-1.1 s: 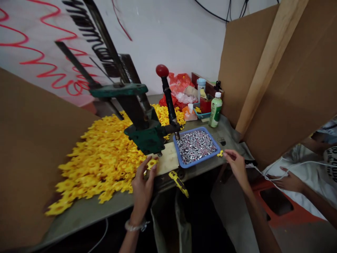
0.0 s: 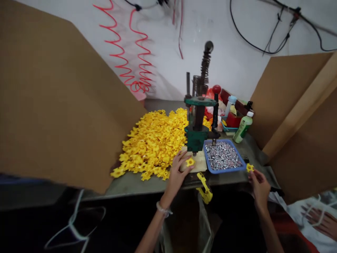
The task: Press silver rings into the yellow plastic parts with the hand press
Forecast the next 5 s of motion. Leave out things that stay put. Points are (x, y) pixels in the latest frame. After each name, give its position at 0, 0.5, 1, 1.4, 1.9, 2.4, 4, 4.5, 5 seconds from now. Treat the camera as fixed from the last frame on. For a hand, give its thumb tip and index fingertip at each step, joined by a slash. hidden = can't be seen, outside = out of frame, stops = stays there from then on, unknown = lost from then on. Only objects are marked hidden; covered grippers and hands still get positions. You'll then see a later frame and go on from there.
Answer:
black press lever with red knob: (216, 105) (216, 105) (216, 105) (216, 105) (216, 105) (216, 105) (220, 143) (217, 108) (217, 108)
yellow plastic part: (190, 162) (190, 162) (188, 161) (187, 161) (192, 162) (195, 159) (194, 157) (177, 220) hidden
yellow plastic part: (250, 168) (238, 156) (212, 154) (234, 144) (218, 150) (221, 151) (197, 146) (220, 147) (205, 168)
left hand: (193, 164)/(191, 156) (192, 164)/(192, 157) (192, 164)/(191, 156) (189, 163)/(190, 156) (195, 166)/(194, 157) (199, 162)/(196, 156) (198, 159)/(196, 154) (189, 176)/(194, 167) (204, 172)/(205, 162)
right hand: (252, 170)/(253, 168) (240, 161)/(241, 159) (216, 157)/(216, 156) (235, 147)/(237, 145) (218, 154)/(216, 157) (218, 152)/(217, 152) (238, 116)/(217, 110) (221, 144)/(222, 142) (203, 161)/(202, 171)

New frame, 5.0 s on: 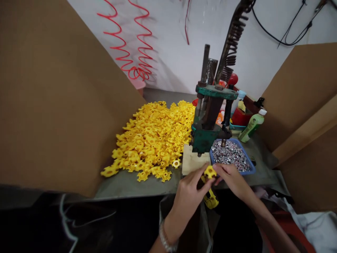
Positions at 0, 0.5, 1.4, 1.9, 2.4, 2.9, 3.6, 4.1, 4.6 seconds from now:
black press lever with red knob: (229, 103) (229, 103) (229, 103) (228, 94) (228, 83) stops
yellow plastic part: (210, 172) (194, 160) (199, 165) (198, 158) (194, 206) hidden hidden hidden hidden
yellow plastic part: hidden hidden hidden hidden hidden (177, 158) (201, 163) (198, 160) (190, 204)
left hand: (209, 178)/(212, 166) (194, 166)/(196, 162) (204, 168)/(202, 159) (203, 162)/(200, 156) (189, 174)/(190, 161) (181, 163)/(182, 154) (202, 168)/(203, 159) (201, 164)/(201, 155) (185, 173)/(186, 160)
right hand: (210, 166)/(207, 176) (221, 159)/(220, 157) (213, 173)/(201, 167) unknown

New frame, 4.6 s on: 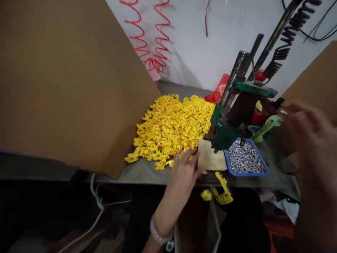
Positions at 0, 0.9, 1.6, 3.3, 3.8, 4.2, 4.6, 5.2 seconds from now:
yellow plastic part: hidden (199, 151) (210, 159) (213, 154) (212, 153) (216, 167) hidden hidden
left hand: (202, 165)/(203, 153) (200, 153)/(203, 143) (213, 163)/(210, 152) (218, 157)/(212, 150) (218, 157)/(210, 147) (217, 166)/(209, 147) (189, 154)/(192, 150) (189, 158)/(191, 160)
right hand: (276, 123)/(270, 116) (236, 154)/(235, 155) (224, 165)/(219, 162) unknown

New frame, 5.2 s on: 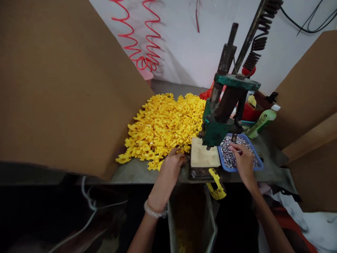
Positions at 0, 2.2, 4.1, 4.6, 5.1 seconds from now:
black press lever with red knob: (243, 97) (277, 98) (249, 70) (247, 99) (256, 67)
yellow plastic part: (182, 150) (209, 171) hidden hidden hidden
yellow plastic part: hidden hidden (204, 155) (206, 151) (194, 200)
left hand: (183, 157)/(185, 159) (209, 167)/(208, 151) (208, 160)/(207, 150) (210, 156)/(207, 148) (191, 159)/(194, 142)
right hand: (232, 147)/(229, 146) (316, 96)/(297, 84) (206, 153)/(213, 159) (264, 46)/(248, 60) unknown

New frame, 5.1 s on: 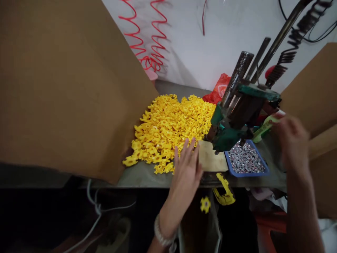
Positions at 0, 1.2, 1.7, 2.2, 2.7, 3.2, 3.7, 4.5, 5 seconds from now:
black press lever with red knob: (270, 74) (270, 74) (281, 98) (295, 129) (252, 103) (252, 103) (252, 103) (252, 103) (294, 149)
yellow plastic part: hidden hidden hidden hidden (192, 150) (212, 158) (214, 161) (214, 157) (213, 154)

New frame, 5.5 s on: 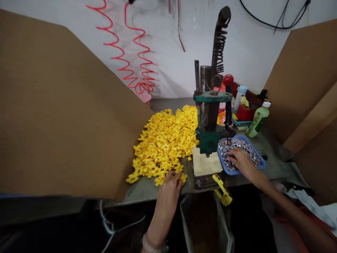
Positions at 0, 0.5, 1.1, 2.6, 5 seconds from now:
yellow plastic part: (183, 178) (192, 158) (203, 160) (208, 187) hidden
left hand: (180, 180)/(182, 175) (196, 159)/(195, 153) (206, 164)/(204, 157) (202, 177)/(202, 159) (187, 167)/(189, 154)
right hand: (228, 157)/(227, 158) (227, 155)/(225, 155) (218, 161)/(213, 162) (262, 111)/(254, 103) (254, 118)/(251, 112)

